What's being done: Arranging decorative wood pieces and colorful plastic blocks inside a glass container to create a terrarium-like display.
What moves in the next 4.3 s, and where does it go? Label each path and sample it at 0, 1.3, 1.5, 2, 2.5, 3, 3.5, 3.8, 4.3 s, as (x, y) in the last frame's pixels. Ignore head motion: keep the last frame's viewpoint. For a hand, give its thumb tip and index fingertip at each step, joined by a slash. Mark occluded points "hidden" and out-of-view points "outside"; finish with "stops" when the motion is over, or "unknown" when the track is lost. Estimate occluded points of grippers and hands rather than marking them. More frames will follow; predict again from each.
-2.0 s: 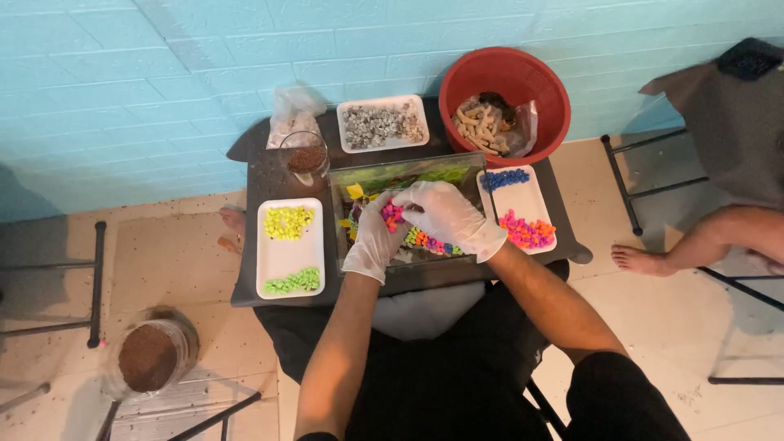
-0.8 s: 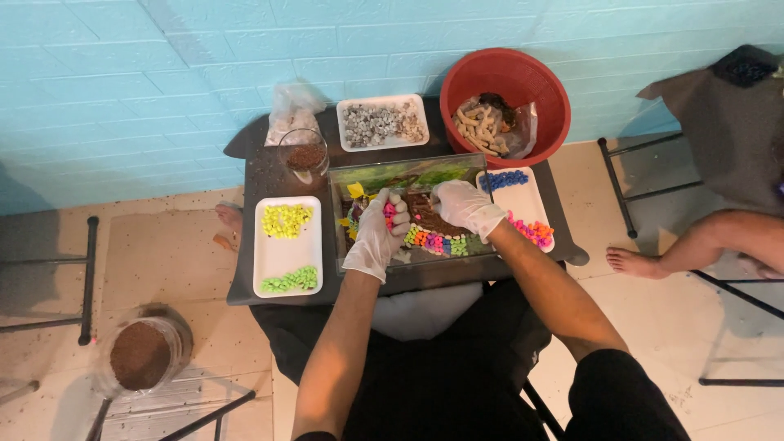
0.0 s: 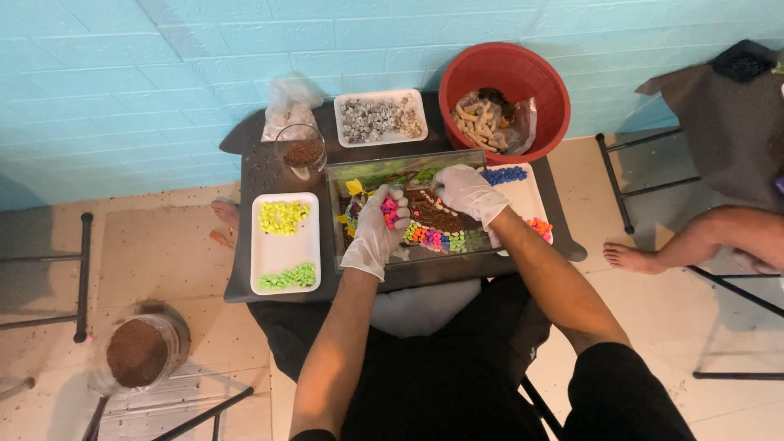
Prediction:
left hand: (386, 184)/(400, 194) (387, 189)/(397, 190) (387, 184)/(399, 189) (386, 189)/(398, 189) (387, 189)/(402, 189) (390, 190)/(403, 188) (395, 186)/(411, 180) (389, 184)/(413, 177) (385, 186)/(401, 182)
right hand: (436, 190)/(434, 192) (392, 220)/(388, 215) (394, 213)/(390, 207) (432, 203)/(429, 199) (433, 204)/(441, 206) (419, 201)/(415, 195) (402, 218)/(395, 212) (392, 218)/(389, 207) (393, 213)/(393, 197)

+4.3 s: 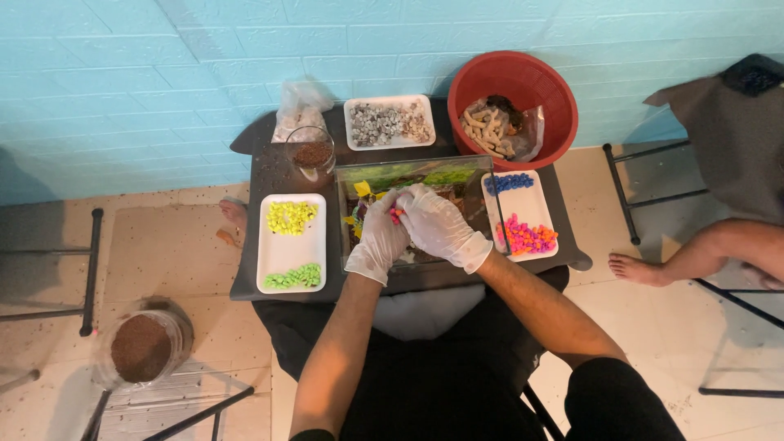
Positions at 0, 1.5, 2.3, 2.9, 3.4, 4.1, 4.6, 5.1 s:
right hand: (401, 217)/(400, 201) (445, 214)/(455, 214) (446, 207)/(454, 209) (418, 202)/(416, 196) (409, 211)/(408, 200) (407, 209)/(408, 198) (407, 210)/(402, 199) (405, 207)/(401, 198)

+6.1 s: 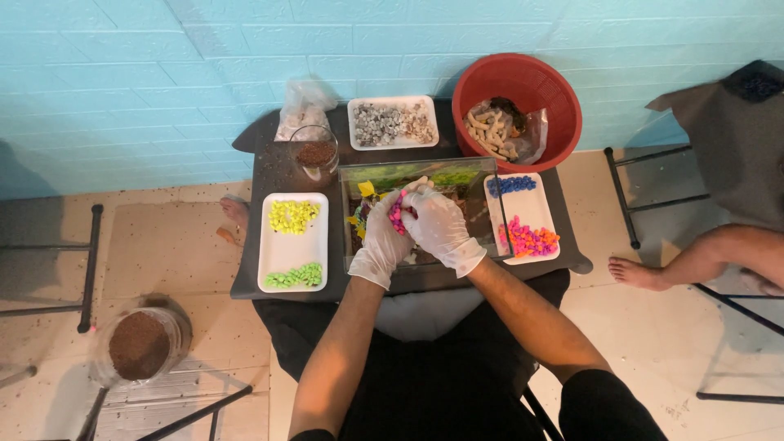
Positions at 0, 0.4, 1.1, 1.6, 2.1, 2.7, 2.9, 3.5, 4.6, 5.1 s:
left hand: (403, 182)/(416, 178) (397, 186)/(410, 182) (398, 196)/(413, 191) (401, 195)/(415, 190) (398, 190)/(412, 186) (399, 188)/(409, 188) (400, 188)/(407, 195) (401, 192)/(415, 189) (399, 193)/(417, 188) (396, 190)/(411, 187)
right hand: (401, 213)/(403, 205) (409, 202)/(407, 193) (459, 218)/(461, 219) (452, 207)/(452, 206) (413, 221)/(406, 209) (409, 212)/(400, 200) (410, 211)/(408, 203) (435, 202)/(437, 197) (431, 202)/(429, 197) (398, 219)/(396, 209)

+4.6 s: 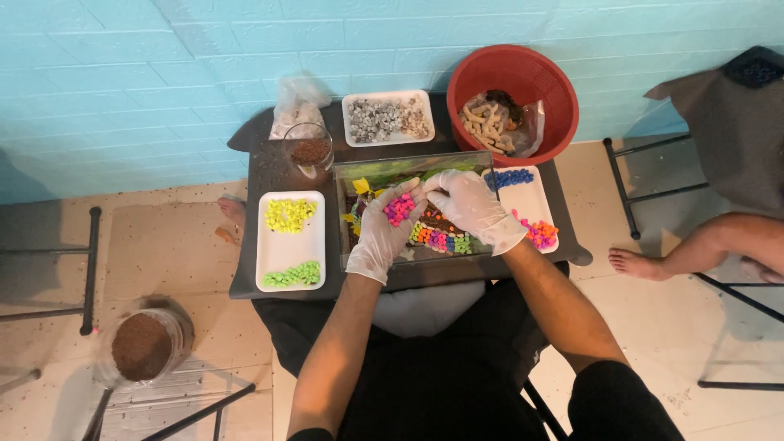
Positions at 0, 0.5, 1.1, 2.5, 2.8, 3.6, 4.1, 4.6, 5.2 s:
right hand: (427, 195)/(425, 191) (394, 214)/(392, 204) (400, 212)/(398, 201) (456, 208)/(456, 211) (456, 207)/(459, 208) (416, 209)/(413, 203) (396, 217)/(393, 209) (402, 217)/(402, 202) (418, 195)/(414, 190)

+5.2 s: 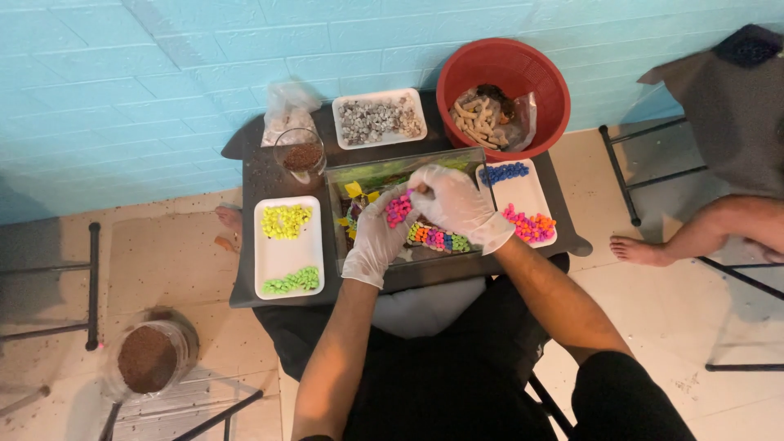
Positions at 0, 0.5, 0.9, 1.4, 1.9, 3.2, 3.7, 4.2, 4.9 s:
handful of pink, purple and orange pebbles: (398, 208) (396, 209) (396, 209) (397, 209) (390, 216) hidden (479, 228) hidden hidden
left hand: (390, 190)/(406, 188) (390, 191)/(406, 182) (391, 191)/(406, 183) (392, 191)/(407, 183) (384, 184)/(402, 200) (447, 205)/(462, 218) (377, 201)/(417, 219) (355, 221)/(379, 246) (354, 219)/(380, 243)
right hand: (411, 195)/(407, 190) (449, 207)/(453, 207) (456, 214)/(455, 213) (454, 209)/(455, 207) (441, 200)/(438, 191) (443, 195)/(428, 200) (489, 193)/(468, 207) (541, 186)/(540, 201) (514, 202)/(522, 201)

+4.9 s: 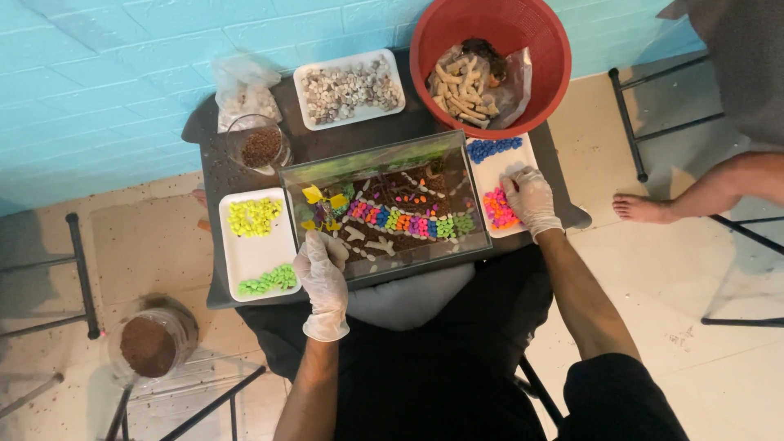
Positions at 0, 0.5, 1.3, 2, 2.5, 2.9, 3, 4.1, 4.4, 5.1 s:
dark brown wood piece: (496, 71) (496, 71) (496, 71) (496, 71) (493, 69) (507, 65) (514, 67) (401, 253) (405, 269) (385, 279)
left hand: (307, 232)/(341, 255) (307, 234)/(343, 254) (310, 234)/(345, 256) (331, 233)/(350, 255) (336, 232)/(354, 249) (342, 229)/(360, 247) (353, 225)/(367, 231) (391, 256)/(389, 238) (379, 264)/(381, 245) (375, 273)/(375, 251)
right hand: (502, 178)/(511, 175) (509, 186)/(510, 180) (513, 173)/(513, 167) (511, 86)/(512, 63) (495, 77)/(489, 65) (505, 77)/(507, 53) (504, 83)/(509, 54) (384, 318)/(354, 232) (391, 307)/(355, 275) (397, 287)/(376, 291)

